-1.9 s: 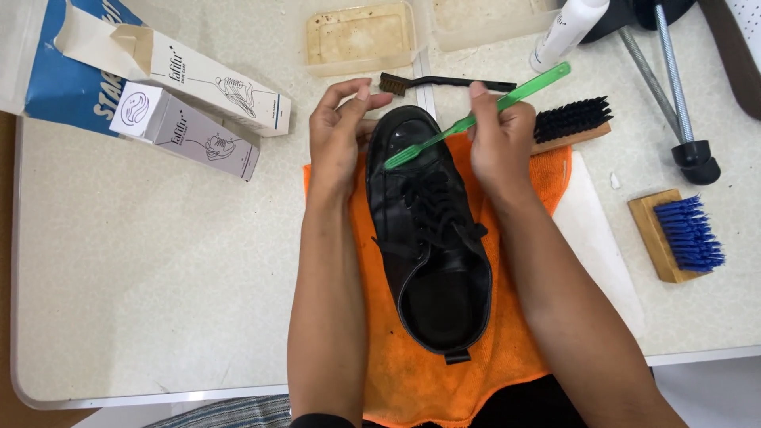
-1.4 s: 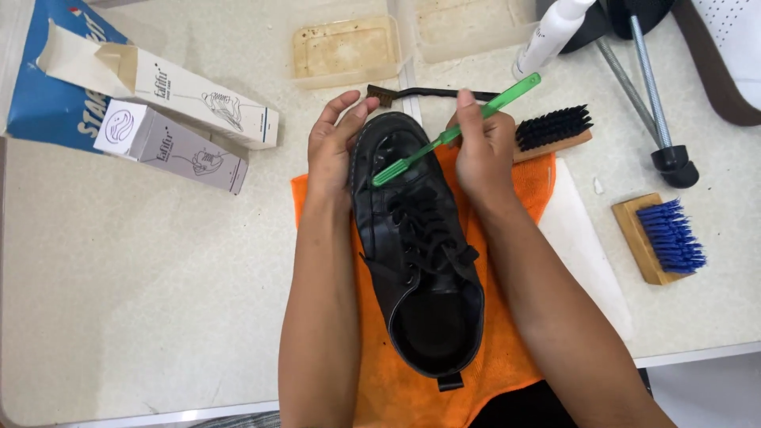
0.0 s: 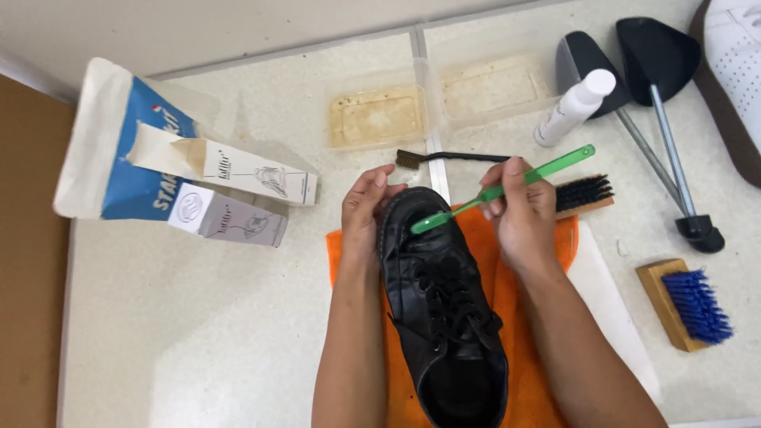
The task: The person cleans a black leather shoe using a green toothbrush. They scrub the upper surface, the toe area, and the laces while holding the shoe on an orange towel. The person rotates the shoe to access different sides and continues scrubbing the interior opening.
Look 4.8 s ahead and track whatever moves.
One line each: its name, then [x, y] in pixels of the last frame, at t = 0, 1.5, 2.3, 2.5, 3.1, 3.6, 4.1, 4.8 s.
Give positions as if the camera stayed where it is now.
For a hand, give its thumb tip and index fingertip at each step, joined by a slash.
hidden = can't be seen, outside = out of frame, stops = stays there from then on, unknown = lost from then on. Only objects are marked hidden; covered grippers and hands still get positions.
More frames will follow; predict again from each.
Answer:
green toothbrush: [503, 189] [442, 181] [424, 190] [451, 154] [421, 176] [426, 168] [407, 205] [428, 181]
left hand: [382, 179]/[390, 168] [362, 171]/[388, 167] [361, 171]/[389, 167] [362, 170]/[389, 167] [361, 169]/[392, 165] [362, 169]/[393, 165] stops
right hand: [515, 161]/[484, 187] [423, 172]/[462, 90] [402, 192]/[429, 102] [425, 141]/[491, 73] [396, 168]/[444, 81] [404, 156]/[458, 78] [379, 207]/[406, 117] [405, 176]/[451, 94]

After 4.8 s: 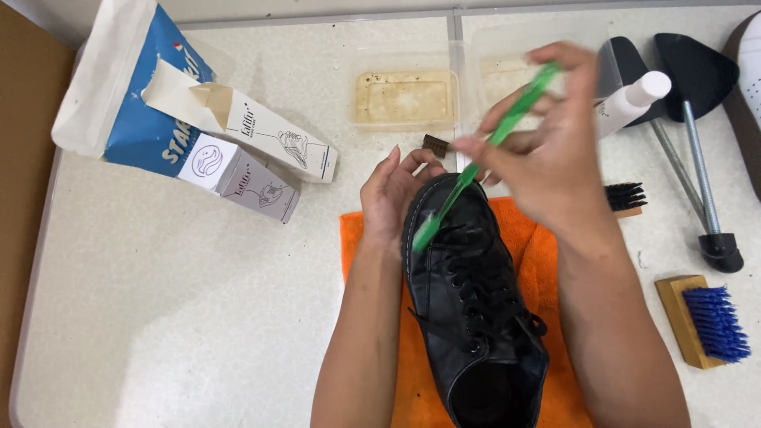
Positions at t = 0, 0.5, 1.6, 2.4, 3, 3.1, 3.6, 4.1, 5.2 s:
black leather shoe: [473, 304] [464, 306] [455, 309] [442, 312] [438, 314] [438, 313] [437, 313] [439, 312] [468, 315]
green toothbrush: [485, 156] [562, 124] [545, 139] [542, 138] [513, 157] [502, 170] [513, 144] [498, 172] [593, 230]
left hand: [399, 149]/[431, 161] [404, 151]/[444, 154] [417, 182]/[443, 150] [407, 182]/[438, 148] [404, 183]/[435, 144] [403, 183]/[434, 145] [404, 182]/[434, 143] [405, 183]/[438, 144] [419, 194]/[456, 178]
right hand: [458, 149]/[531, 58] [536, 96]/[627, 33] [520, 112]/[596, 32] [518, 103]/[583, 15] [489, 124]/[544, 33] [473, 142]/[510, 47] [496, 102]/[558, 35] [470, 143]/[507, 54] [529, 156]/[539, 89]

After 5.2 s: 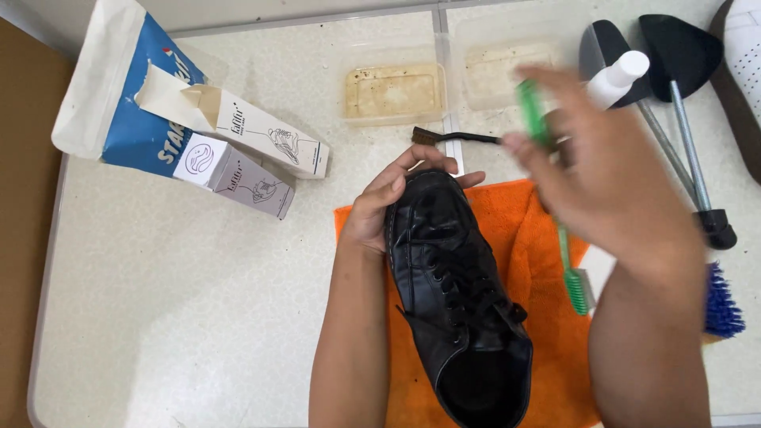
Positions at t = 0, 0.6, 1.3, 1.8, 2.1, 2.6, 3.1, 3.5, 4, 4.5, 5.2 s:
black leather shoe: [457, 297] [453, 296] [470, 321] [530, 371] [474, 368] [472, 332] [463, 304] [462, 301] [462, 294] [459, 283] [461, 281]
green toothbrush: [553, 200] [531, 283] [531, 283] [531, 283] [531, 283] [531, 283] [531, 283] [531, 283] [531, 283] [531, 283] [516, 220]
left hand: [403, 182]/[441, 165] [418, 165]/[437, 156] [340, 334]/[318, 290] [342, 344]/[351, 324] [383, 333]/[382, 313] [397, 178]/[399, 168] [410, 131]/[416, 170] [422, 134]/[416, 173] [430, 135]/[415, 173] [430, 137]/[417, 176] [417, 144]/[444, 161]
right hand: [505, 139]/[514, 74] [484, 388]/[507, 326] [540, 395]/[568, 312] [469, 336]/[505, 330] [401, 343]/[425, 342] [503, 173]/[491, 165] [462, 121]/[431, 145] [444, 131]/[442, 176] [443, 132]/[440, 174] [444, 133]/[433, 169] [418, 171]/[422, 162]

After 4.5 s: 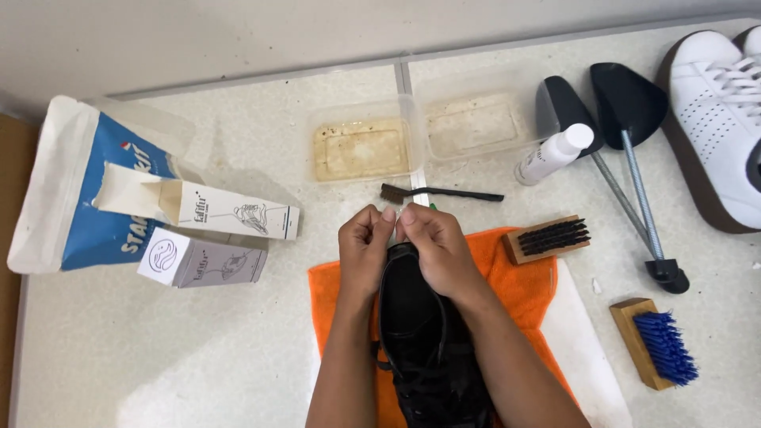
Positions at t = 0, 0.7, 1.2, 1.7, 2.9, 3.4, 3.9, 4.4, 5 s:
green toothbrush: [433, 208] [453, 246] [467, 272] [477, 264] [417, 255] [408, 261] [401, 271] [408, 253] [424, 264]
left hand: [393, 206]/[383, 242] [377, 226]/[407, 232] [370, 230]/[417, 238] [368, 233]/[411, 237] [358, 234]/[418, 251] [364, 224]/[416, 251] [388, 238]/[398, 263] [386, 238]/[417, 245] [393, 240]/[414, 251]
right hand: [403, 209]/[396, 240] [376, 259]/[380, 249] [438, 243]/[441, 218] [461, 249]/[455, 213] [377, 270]/[391, 276] [365, 270]/[384, 286] [361, 269]/[429, 302] [371, 260]/[390, 276] [395, 269]/[376, 259]

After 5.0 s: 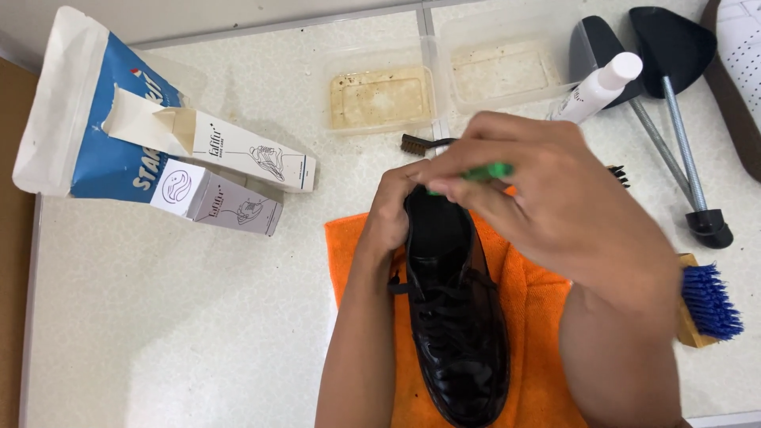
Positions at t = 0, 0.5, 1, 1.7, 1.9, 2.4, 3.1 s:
green toothbrush: [470, 177] [450, 174] [463, 173] [455, 188] [495, 238] [511, 209] [462, 234]
left hand: [420, 182]/[442, 195] [414, 179]/[452, 163] [418, 181]/[454, 184] [419, 181]/[443, 198] [415, 184]/[453, 188] [417, 187]/[451, 189] [417, 183]/[426, 201]
right hand: [439, 178]/[415, 175] [427, 171]/[429, 187] [438, 170]/[452, 188] [434, 202]/[454, 211] [453, 252]/[462, 237] [462, 208]/[477, 216] [417, 228]/[423, 201]

